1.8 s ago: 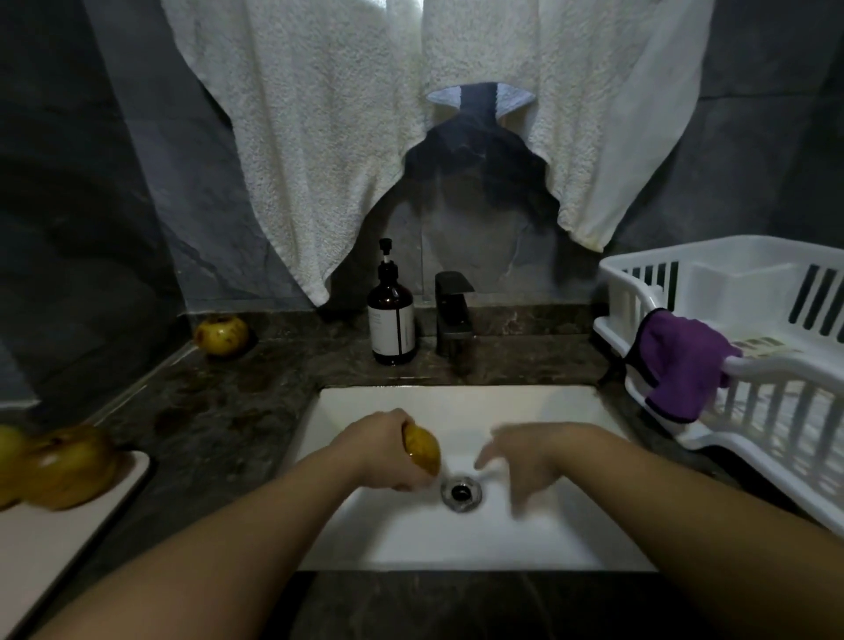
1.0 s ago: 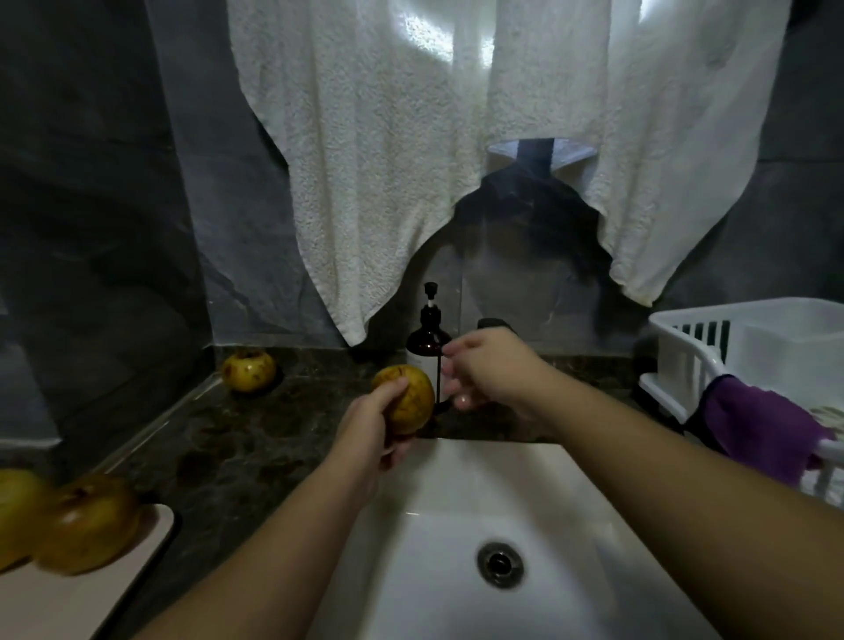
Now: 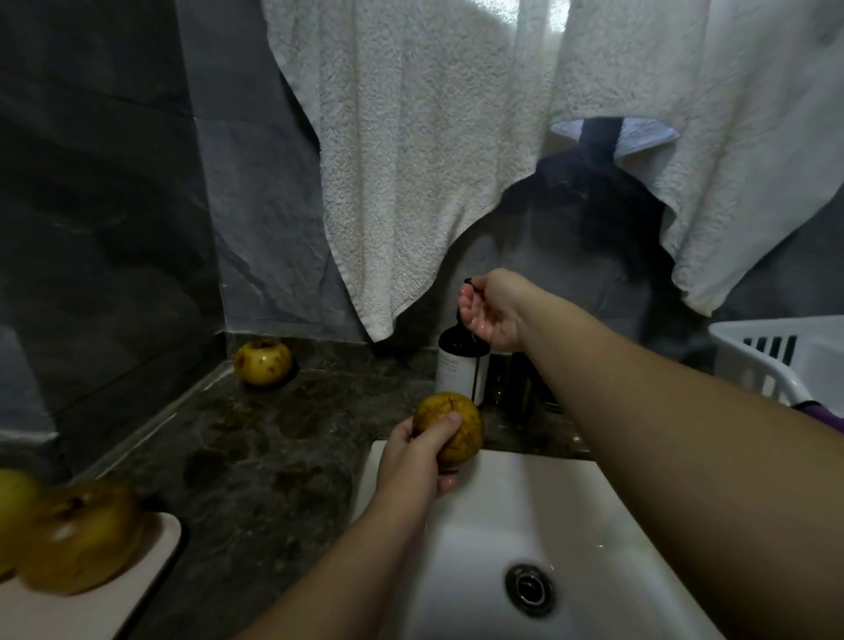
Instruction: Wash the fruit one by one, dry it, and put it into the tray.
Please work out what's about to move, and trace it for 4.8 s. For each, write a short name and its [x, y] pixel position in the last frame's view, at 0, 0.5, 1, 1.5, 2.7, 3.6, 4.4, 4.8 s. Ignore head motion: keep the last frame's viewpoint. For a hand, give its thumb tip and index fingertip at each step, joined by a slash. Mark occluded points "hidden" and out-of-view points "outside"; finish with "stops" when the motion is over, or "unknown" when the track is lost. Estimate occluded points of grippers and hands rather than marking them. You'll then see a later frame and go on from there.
yellow speckled fruit: [448, 428] [446, 420] [446, 436] [499, 457] [507, 474] [505, 466] [519, 467] [508, 483]
left hand: [449, 407]/[432, 403] [439, 398]/[429, 394] [430, 392]/[465, 408] [488, 419]/[511, 441] [500, 421]/[519, 455] [492, 419]/[510, 449] [535, 444]/[536, 459] [524, 430]/[540, 457]
right hand: [474, 288]/[463, 289] [472, 286]/[461, 291] [437, 375]/[413, 372] [490, 424]/[473, 401] [509, 424]/[496, 399] [505, 423]/[492, 412] [537, 418]/[514, 419] [519, 424]/[495, 408]

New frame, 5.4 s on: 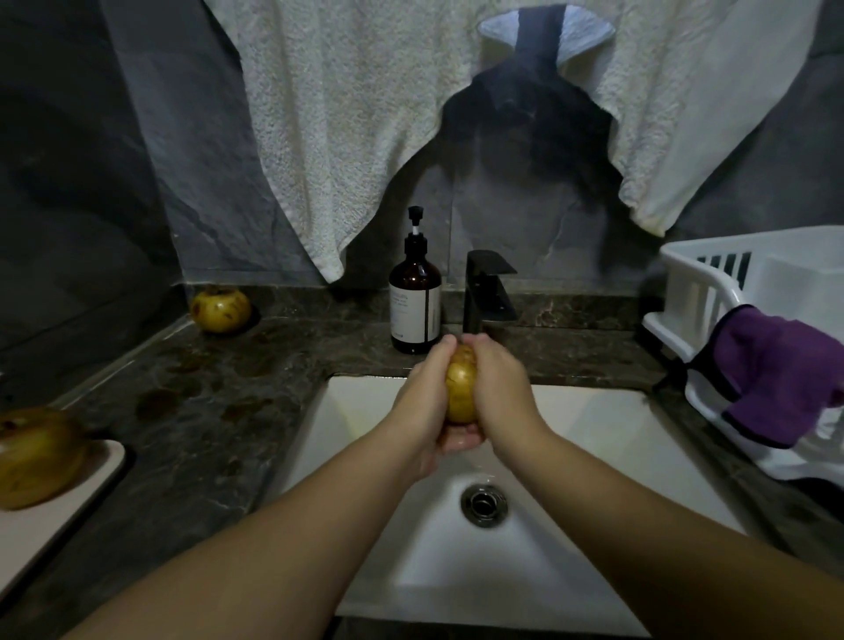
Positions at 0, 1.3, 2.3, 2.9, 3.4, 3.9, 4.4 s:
left hand: [457, 342]/[474, 369] [435, 344]/[451, 366] [436, 346]/[452, 370] [436, 336]/[448, 361] [443, 341]/[448, 366] [456, 338]/[450, 355] [448, 341]/[456, 358]
right hand: [469, 336]/[447, 339] [452, 348]/[449, 372] [446, 353]/[442, 357] [442, 349]/[442, 353] [465, 340]/[450, 358] [468, 337]/[452, 359] [466, 341]/[454, 367]

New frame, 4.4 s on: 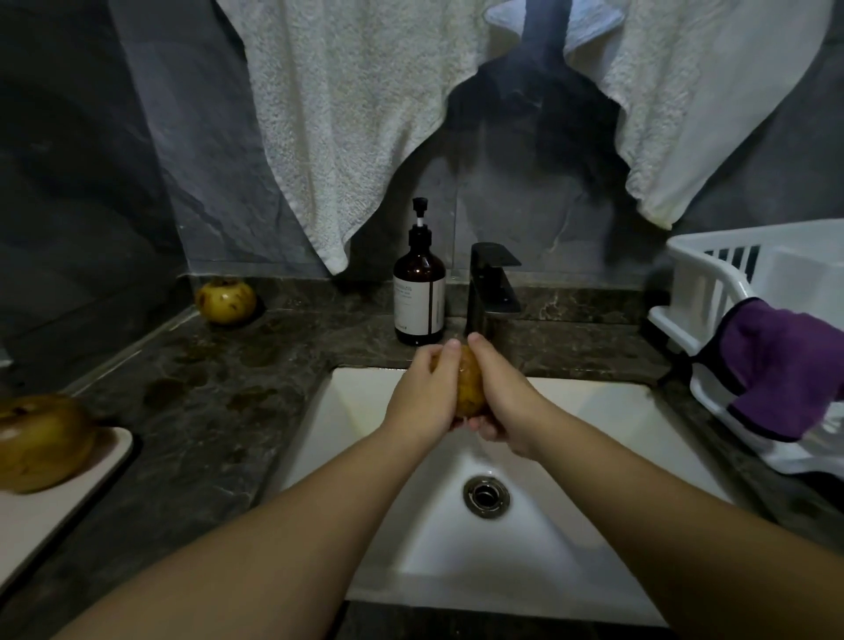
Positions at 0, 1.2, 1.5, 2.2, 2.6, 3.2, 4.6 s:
yellow speckled fruit: [466, 381] [460, 384] [436, 365] [429, 374] [446, 377] stops
left hand: [451, 332]/[459, 350] [455, 335]/[477, 363] [415, 327]/[452, 350] [421, 330]/[458, 361] [436, 338]/[466, 375] [435, 340]/[468, 368] [432, 336]/[457, 363]
right hand: [470, 333]/[458, 359] [461, 333]/[446, 323] [427, 377]/[442, 325] [443, 378]/[442, 347] [458, 363]/[452, 332] [453, 357]/[452, 334] [454, 348]/[452, 337]

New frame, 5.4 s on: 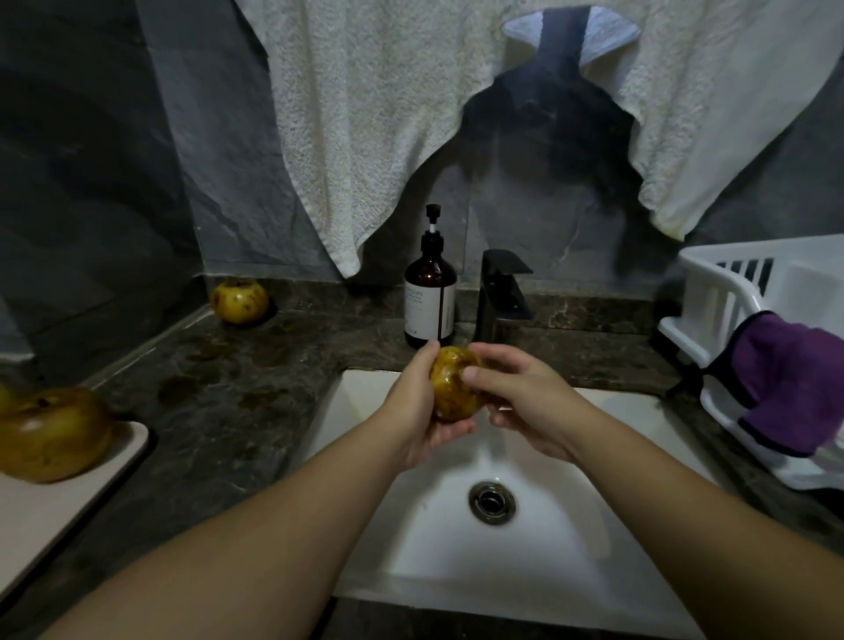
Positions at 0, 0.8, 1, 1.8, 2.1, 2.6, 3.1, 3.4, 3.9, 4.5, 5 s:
yellow speckled fruit: [456, 383] [459, 381] [465, 381] [471, 386] [471, 384] [448, 380] [450, 379] [448, 376] [452, 378] [474, 381] [486, 391]
left hand: [440, 340]/[466, 369] [449, 347]/[476, 374] [463, 352]/[474, 376] [463, 350]/[485, 377] [462, 346]/[485, 374] [439, 346]/[468, 366] [448, 350]/[465, 366] [449, 358]/[451, 357] [462, 363]/[438, 348] [461, 339]/[486, 386] [484, 342]/[480, 365]
right hand: [463, 371]/[464, 347] [450, 396]/[459, 333] [472, 375]/[470, 345] [466, 369]/[464, 349] [467, 366]/[465, 346] [464, 388]/[452, 359] [469, 390]/[458, 366] [472, 381]/[460, 364] [478, 364]/[474, 366] [465, 353]/[465, 339] [499, 341]/[483, 364]

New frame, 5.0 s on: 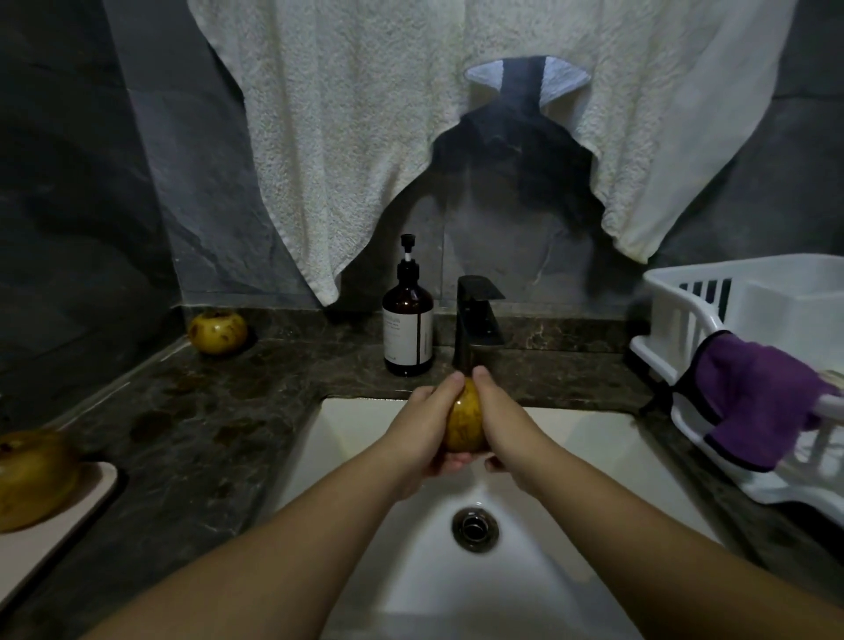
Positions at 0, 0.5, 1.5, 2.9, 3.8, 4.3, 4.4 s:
yellow speckled fruit: [464, 416] [466, 415] [484, 402] [494, 417] [485, 422] stops
left hand: [460, 367]/[458, 389] [462, 372]/[465, 411] [471, 360]/[477, 377] [488, 366]/[482, 390] [470, 371]/[493, 413] [474, 372]/[501, 440] [476, 370]/[489, 428]
right hand: [475, 365]/[461, 389] [491, 313]/[489, 309] [486, 317]/[485, 284] [494, 371]/[484, 398] [486, 375]/[480, 387] stops

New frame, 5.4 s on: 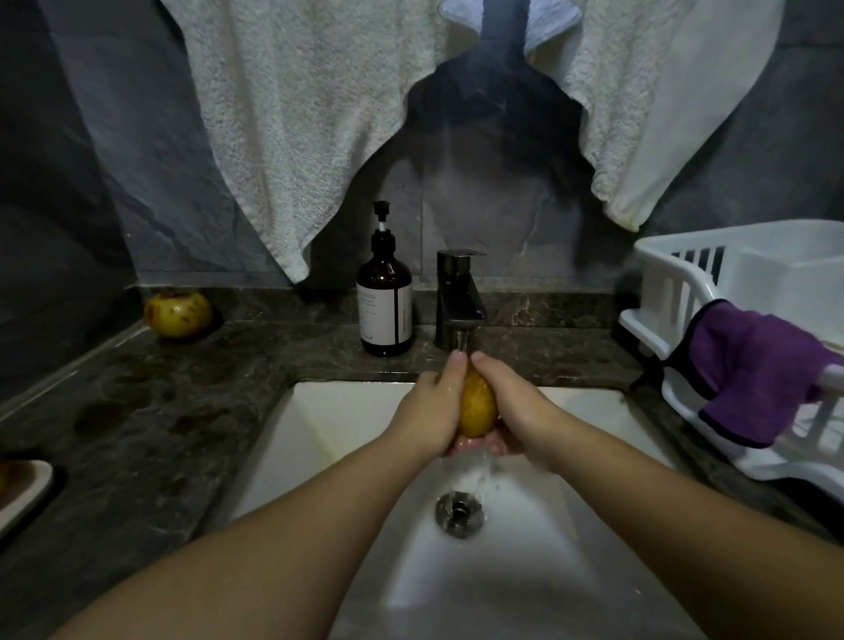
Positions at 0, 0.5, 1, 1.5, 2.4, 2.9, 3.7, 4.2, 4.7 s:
yellow speckled fruit: [475, 401] [476, 400] [471, 403] [472, 398] [477, 396] [473, 395] [465, 402] [457, 404] [453, 403]
left hand: [461, 347]/[462, 381] [463, 346]/[469, 389] [451, 344]/[469, 383] [455, 343]/[472, 384] [457, 340]/[468, 371] [454, 338]/[463, 365] [458, 342]/[466, 380] [449, 344]/[458, 383] [443, 345]/[448, 374]
right hand: [470, 352]/[460, 371] [471, 352]/[463, 375] [465, 354]/[460, 373] [470, 349]/[462, 369] [479, 344]/[472, 367] [468, 347]/[468, 363] [462, 349]/[454, 370] [454, 350]/[443, 370] [453, 349]/[440, 367]

